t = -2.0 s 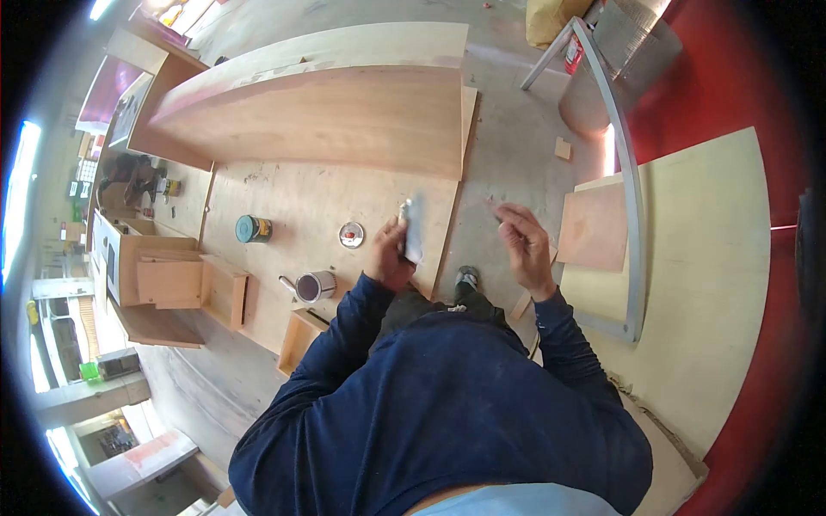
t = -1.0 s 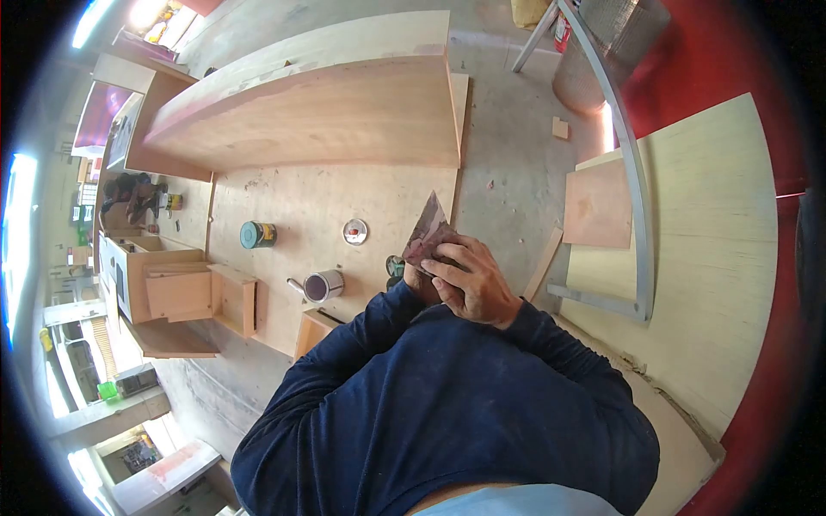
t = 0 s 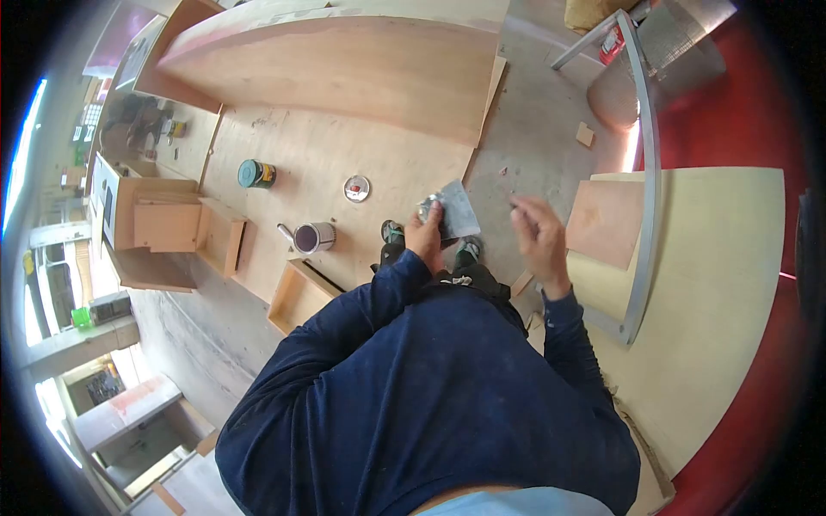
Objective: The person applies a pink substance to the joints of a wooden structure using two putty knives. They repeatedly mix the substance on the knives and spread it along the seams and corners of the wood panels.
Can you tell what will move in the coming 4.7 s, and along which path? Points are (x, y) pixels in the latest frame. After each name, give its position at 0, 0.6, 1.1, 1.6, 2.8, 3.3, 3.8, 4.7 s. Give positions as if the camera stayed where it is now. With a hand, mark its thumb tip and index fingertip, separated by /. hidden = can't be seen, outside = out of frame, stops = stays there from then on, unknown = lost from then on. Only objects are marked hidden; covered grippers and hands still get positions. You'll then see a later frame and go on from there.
wide metal putty knife: (452, 210) (446, 201) (456, 216) (469, 214) (460, 201) (456, 188) (469, 199) (477, 190)
smaller metal putty knife: (494, 208) (538, 196) (493, 222) (525, 208) (502, 202) (525, 187) (509, 204) (517, 221)
left hand: (444, 203)/(449, 206) (426, 190)/(435, 190) (459, 218)/(450, 203) (468, 214)/(458, 200) (455, 202)/(442, 187) (456, 188)/(443, 173) (468, 197)/(454, 184) (466, 193)/(465, 180)
right hand: (515, 215)/(515, 199) (546, 198)/(540, 198) (510, 213)/(508, 217) (520, 213)/(527, 205) (497, 212)/(496, 212) (515, 205)/(514, 191) (512, 214)/(513, 196) (522, 222)/(522, 213)

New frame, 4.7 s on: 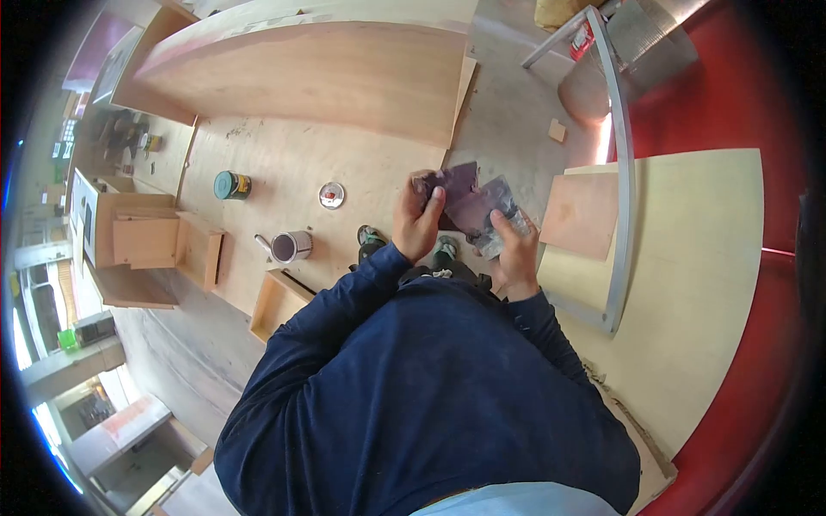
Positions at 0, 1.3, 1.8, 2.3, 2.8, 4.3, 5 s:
wide metal putty knife: (448, 187) (481, 182) (476, 191) (473, 161) (466, 179) (336, 183) (245, 233)
smaller metal putty knife: (490, 215) (555, 193) (515, 224) (516, 244) (519, 222) (384, 180) (299, 171)
left hand: (438, 190)/(436, 178) (477, 189)/(480, 181) (477, 199)/(473, 183) (456, 151)/(462, 152) (454, 175)/(458, 172) (320, 179)/(335, 183) (233, 226)/(245, 228)
right hand: (495, 216)/(494, 207) (553, 199)/(558, 188) (505, 236)/(509, 221) (522, 248)/(523, 237) (533, 220)/(532, 209) (387, 186)/(386, 170) (300, 174)/(302, 163)

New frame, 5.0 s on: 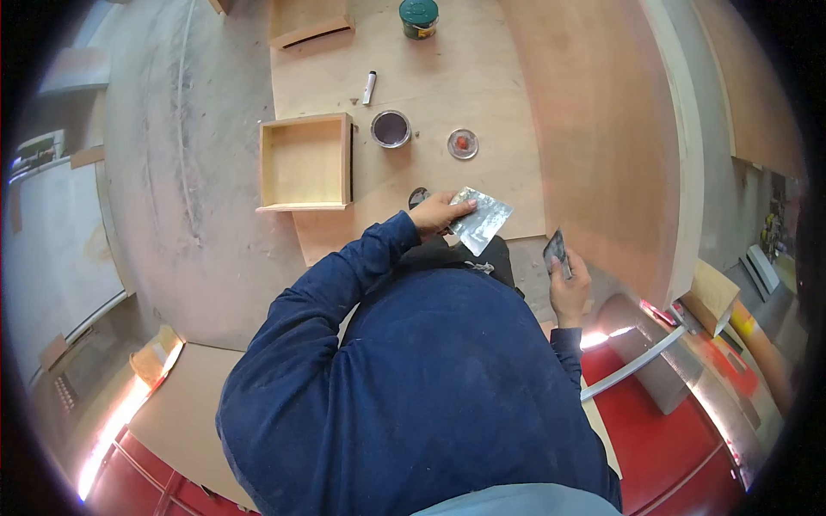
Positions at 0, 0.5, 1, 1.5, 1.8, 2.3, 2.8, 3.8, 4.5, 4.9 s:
wide metal putty knife: (478, 219) (486, 157) (432, 126) (358, 165) (341, 190) (351, 185) (351, 179) (387, 134) (394, 139) (401, 138)
smaller metal putty knife: (556, 252) (565, 188) (540, 124) (422, 133) (392, 129) (391, 130) (389, 131) (407, 132) (481, 157) (473, 151)
left hand: (481, 201)/(477, 205) (478, 141)/(479, 153) (419, 120)/(424, 128) (346, 167)/(351, 170) (329, 191)/(336, 193) (339, 186)/(343, 186) (341, 179)/(342, 181) (378, 131)/(380, 129) (384, 135)/(387, 134) (389, 134)/(392, 133)
right hand: (556, 260)/(564, 249) (568, 191)/(571, 181) (545, 133)/(543, 126) (428, 136)/(427, 129) (397, 134)/(397, 130) (396, 135)/(400, 136) (392, 127)/(395, 128) (419, 149)/(401, 133) (481, 164)/(479, 154) (475, 159)/(474, 150)

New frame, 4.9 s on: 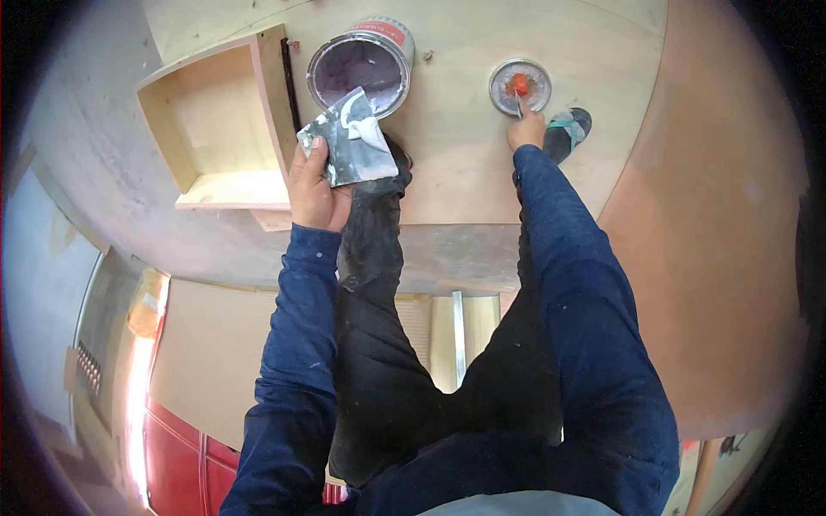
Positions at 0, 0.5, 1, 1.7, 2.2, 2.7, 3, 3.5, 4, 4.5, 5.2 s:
wide metal putty knife: (350, 139) (369, 141) (431, 154) outside hidden outside outside outside outside outside outside
smaller metal putty knife: (519, 103) (508, 110) (544, 142) hidden hidden outside outside outside outside outside outside
left hand: (316, 139)/(327, 123) (334, 138)/(344, 122) (388, 149)/(401, 123) outside unknown
right hand: (521, 124)/(522, 100) (510, 119)/(509, 98) (549, 168)/(547, 126) unknown

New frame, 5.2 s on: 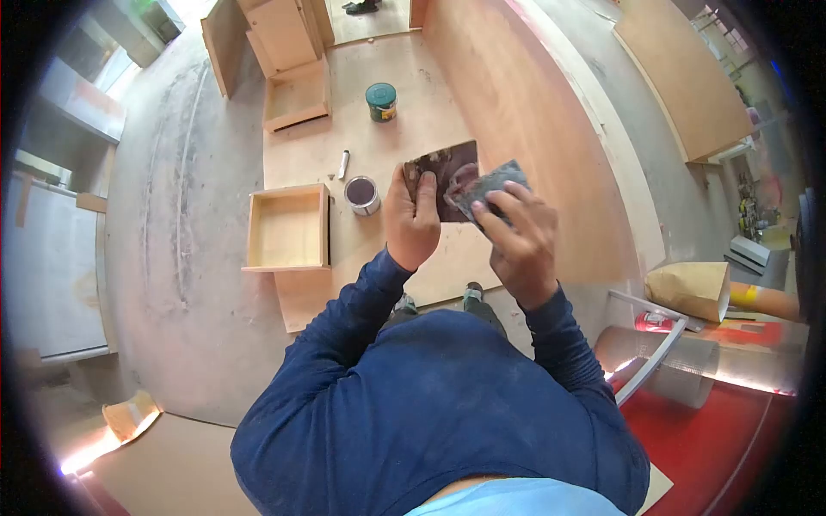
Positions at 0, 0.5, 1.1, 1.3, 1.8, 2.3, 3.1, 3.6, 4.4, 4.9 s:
wide metal putty knife: (443, 181) (480, 183) (554, 197) (552, 193) (542, 188) (541, 182) (541, 180) (543, 180) (555, 177) (564, 176)
smaller metal putty knife: (493, 191) (531, 198) (587, 208) (587, 222) (577, 209) (579, 212) (582, 215) (580, 203) (578, 230) (583, 228)
left hand: (426, 177)/(425, 172) (460, 172)/(468, 162) (540, 183)/(547, 175) (538, 182)/(544, 174) (531, 182)/(537, 177) (530, 176)/(531, 174) (528, 169)/(534, 163) (534, 179)/(538, 177) (530, 180)/(533, 184) (545, 183)/(546, 182)
right hand: (507, 226)/(491, 209) (538, 232)/(527, 208) (590, 238)/(593, 221) (592, 243)/(588, 224) (580, 241)/(574, 221) (578, 244)/(571, 222) (589, 236)/(587, 213) (587, 236)/(583, 215) (582, 246)/(579, 228) (586, 246)/(588, 227)

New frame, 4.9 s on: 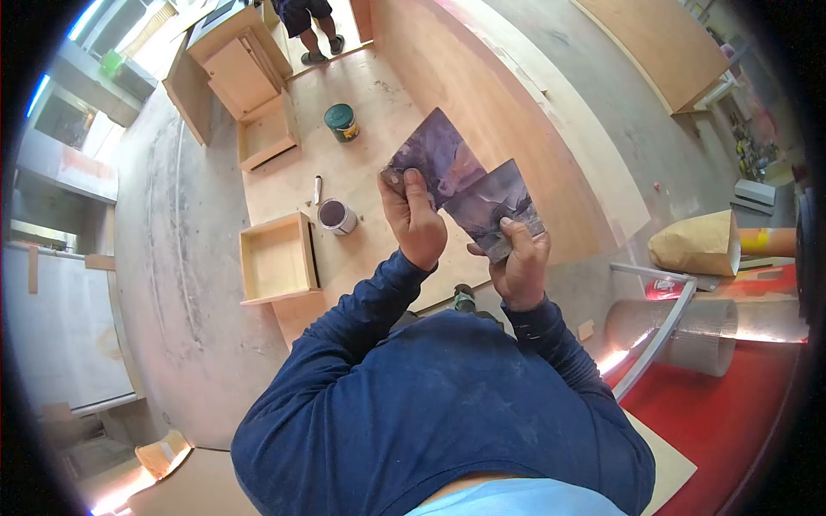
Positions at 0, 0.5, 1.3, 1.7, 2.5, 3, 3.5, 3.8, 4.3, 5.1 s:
wide metal putty knife: (435, 160) (458, 206) (460, 192) (458, 192) (456, 189) (443, 186) (412, 214) (381, 222) (327, 254) (329, 254)
smaller metal putty knife: (494, 209) (516, 198) (508, 224) (517, 193) (510, 194) (542, 214) (506, 252) (497, 240) (442, 266) (448, 267)
left hand: (413, 174)/(414, 173) (443, 217)/(442, 204) (442, 197)/(438, 186) (444, 196)/(440, 187) (446, 197)/(444, 184) (418, 187)/(422, 172) (394, 210)/(399, 199) (361, 220)/(366, 210) (311, 252)/(315, 241) (308, 253)/(313, 243)
right hand: (501, 228)/(501, 206) (520, 218)/(522, 201) (510, 235)/(505, 205) (540, 230)/(513, 199) (519, 229)/(500, 204) (542, 234)/(541, 216) (517, 255)/(512, 244) (509, 242)/(502, 233) (450, 269)/(447, 258) (457, 270)/(454, 261)

